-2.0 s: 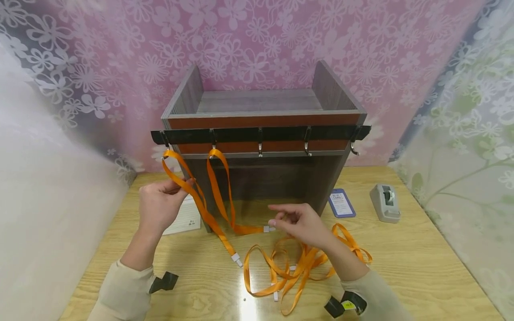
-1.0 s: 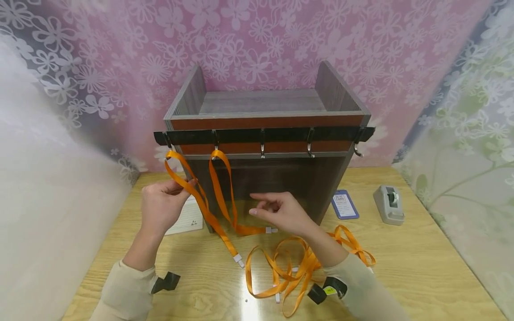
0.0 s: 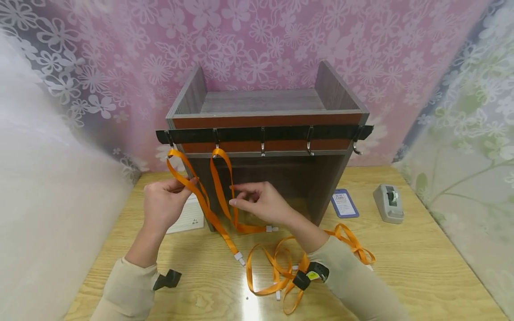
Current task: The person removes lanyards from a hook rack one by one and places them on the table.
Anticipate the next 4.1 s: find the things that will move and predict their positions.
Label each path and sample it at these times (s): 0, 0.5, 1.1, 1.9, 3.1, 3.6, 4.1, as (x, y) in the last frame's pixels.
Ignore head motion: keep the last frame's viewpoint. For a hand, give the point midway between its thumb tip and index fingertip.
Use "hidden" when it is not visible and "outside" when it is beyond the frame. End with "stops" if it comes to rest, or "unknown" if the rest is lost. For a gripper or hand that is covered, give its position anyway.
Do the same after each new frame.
orange lanyard with white clip: (225, 206) (224, 203) (219, 201) (226, 196) (221, 236) (219, 252) (223, 266)
right hand: (236, 197) (227, 201) (222, 201) (230, 201) (230, 247) (230, 260) (232, 272)

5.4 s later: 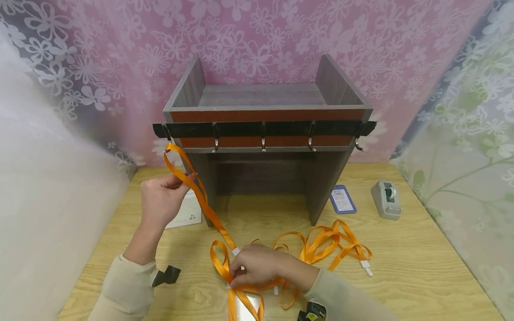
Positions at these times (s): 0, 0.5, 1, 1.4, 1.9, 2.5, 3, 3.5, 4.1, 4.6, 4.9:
orange lanyard with white clip: (202, 201) (202, 201) (202, 201) (202, 201) (202, 201) (202, 201) (201, 196) (199, 193) (191, 195) (179, 228) (185, 239)
right hand: (241, 284) (244, 282) (245, 263) (236, 246) (222, 212) (204, 196) (204, 194) (202, 197) (195, 206) (185, 239) (191, 249)

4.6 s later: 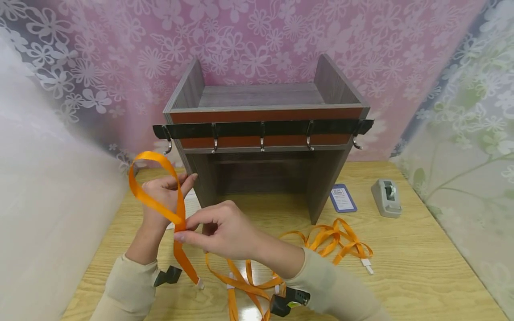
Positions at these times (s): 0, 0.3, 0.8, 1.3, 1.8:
orange lanyard with white clip: (180, 227) (186, 238) (196, 255) (195, 264) (199, 271)
right hand: (186, 238) (192, 249) (202, 267) (207, 275) (214, 284)

